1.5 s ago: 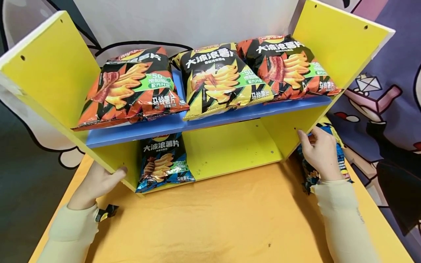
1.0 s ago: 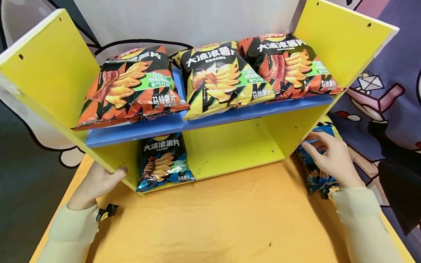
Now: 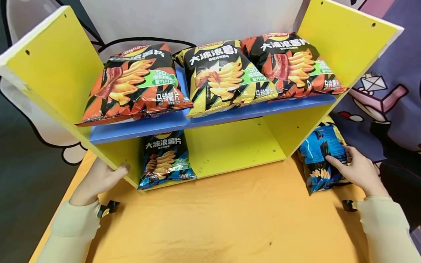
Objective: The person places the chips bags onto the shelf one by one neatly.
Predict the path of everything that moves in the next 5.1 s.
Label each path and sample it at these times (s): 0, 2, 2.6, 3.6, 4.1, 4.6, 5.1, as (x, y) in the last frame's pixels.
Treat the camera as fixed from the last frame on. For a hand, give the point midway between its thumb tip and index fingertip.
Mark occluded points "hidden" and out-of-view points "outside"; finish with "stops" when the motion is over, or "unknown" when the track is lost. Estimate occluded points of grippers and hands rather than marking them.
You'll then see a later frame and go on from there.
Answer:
blue chips bag: (324, 158) (333, 175) (295, 178) (240, 203) (241, 207) (247, 205) (248, 205)
right hand: (339, 151) (338, 176) (298, 181) (247, 197) (250, 195) (259, 191) (277, 188)

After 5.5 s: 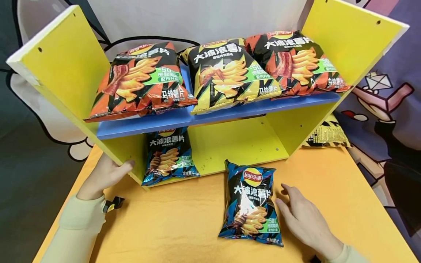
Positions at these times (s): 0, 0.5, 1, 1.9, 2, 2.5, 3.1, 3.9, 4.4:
blue chips bag: (251, 203) (250, 202) (248, 203) (242, 197) (242, 195) (241, 194) (242, 191) (225, 153) (219, 147)
right hand: (279, 193) (266, 200) (260, 201) (256, 196) (256, 193) (257, 189) (258, 185) (240, 148) (230, 138)

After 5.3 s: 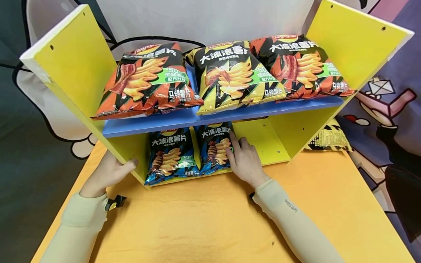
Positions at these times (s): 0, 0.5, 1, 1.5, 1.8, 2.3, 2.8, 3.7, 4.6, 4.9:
right hand: (228, 140) (229, 140) (233, 141) (243, 151) (258, 160) (292, 166) (307, 155) (311, 142) stops

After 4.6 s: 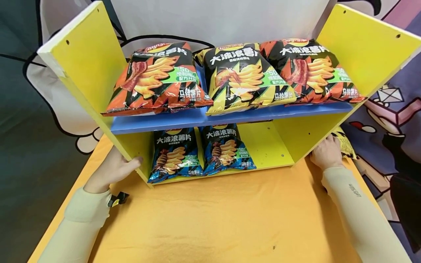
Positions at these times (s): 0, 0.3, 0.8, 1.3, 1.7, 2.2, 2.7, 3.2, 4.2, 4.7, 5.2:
yellow and black chips bag: (337, 142) (337, 143) (336, 149) (331, 152) (336, 162) (340, 183) (334, 200) (313, 192) (287, 182) (288, 183) (291, 188)
right hand: (314, 143) (315, 145) (324, 149) (337, 154) (347, 167) (350, 178) (341, 188) (320, 182) (295, 172) (295, 174) (307, 183)

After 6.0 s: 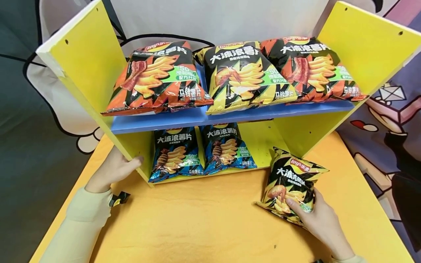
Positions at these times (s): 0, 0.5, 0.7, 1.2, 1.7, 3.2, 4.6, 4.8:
yellow and black chips bag: (291, 187) (291, 186) (290, 187) (290, 191) (292, 188) (272, 141) (265, 142) (265, 142)
right hand: (305, 193) (304, 194) (303, 195) (305, 199) (309, 197) (285, 131) (279, 136) (280, 136)

